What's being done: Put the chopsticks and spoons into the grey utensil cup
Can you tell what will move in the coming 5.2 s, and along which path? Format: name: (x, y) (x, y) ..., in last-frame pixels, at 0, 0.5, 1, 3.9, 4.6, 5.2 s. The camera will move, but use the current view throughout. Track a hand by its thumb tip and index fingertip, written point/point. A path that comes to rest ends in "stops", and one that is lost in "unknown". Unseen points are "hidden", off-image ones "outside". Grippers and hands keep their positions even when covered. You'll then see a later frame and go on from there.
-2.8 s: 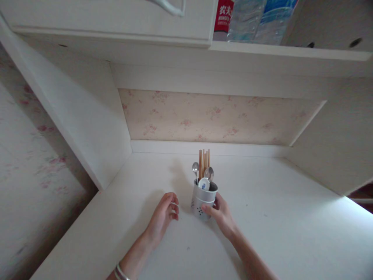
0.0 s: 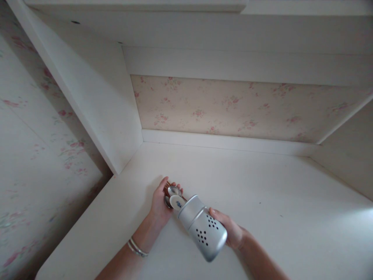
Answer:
grey perforated utensil cup: (203, 228) (210, 215) (209, 216) (207, 212) (213, 182) (192, 158)
bunch of chopsticks and spoons: (174, 197) (176, 193) (176, 193) (157, 157) stops
left hand: (170, 180)/(170, 181) (168, 179)/(173, 181) (175, 182)/(175, 181) (157, 138)/(156, 138) (184, 194)/(181, 196) (182, 192)/(178, 198)
right hand: (210, 209)/(193, 218) (215, 192)/(196, 210) (213, 194)/(196, 211) (219, 217)/(198, 201) (216, 187)/(214, 177) unknown

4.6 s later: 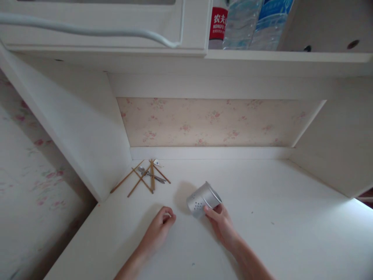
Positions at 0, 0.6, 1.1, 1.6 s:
grey perforated utensil cup: (203, 200) (183, 175) (172, 163) (172, 163)

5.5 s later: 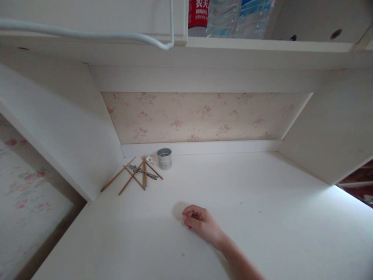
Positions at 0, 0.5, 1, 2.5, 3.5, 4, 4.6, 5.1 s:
bunch of chopsticks and spoons: (139, 173) (139, 173) (139, 173) (146, 192) (147, 205) (150, 215) (154, 221) (154, 218)
right hand: (184, 219)/(183, 218) (183, 218)/(183, 217) (183, 220)/(182, 220) (186, 219)/(181, 221) (186, 219)/(183, 223) (185, 219)/(182, 223) (182, 217)/(180, 220) (163, 168)/(166, 155)

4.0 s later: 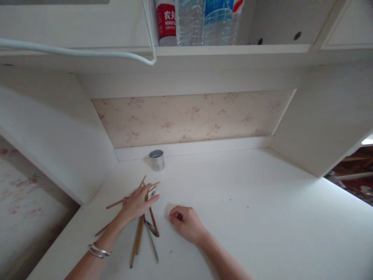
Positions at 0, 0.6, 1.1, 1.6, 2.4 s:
grey perforated utensil cup: (157, 160) (157, 160) (156, 160) (162, 159) (189, 194)
left hand: (156, 195)/(152, 185) (153, 212)/(156, 200) (150, 207)/(153, 202) (147, 203)/(151, 204) (154, 207)/(157, 207)
right hand: (172, 217)/(169, 221) (170, 215)/(169, 218) (153, 169)/(157, 157) (160, 160)/(162, 158) (190, 198)/(189, 197)

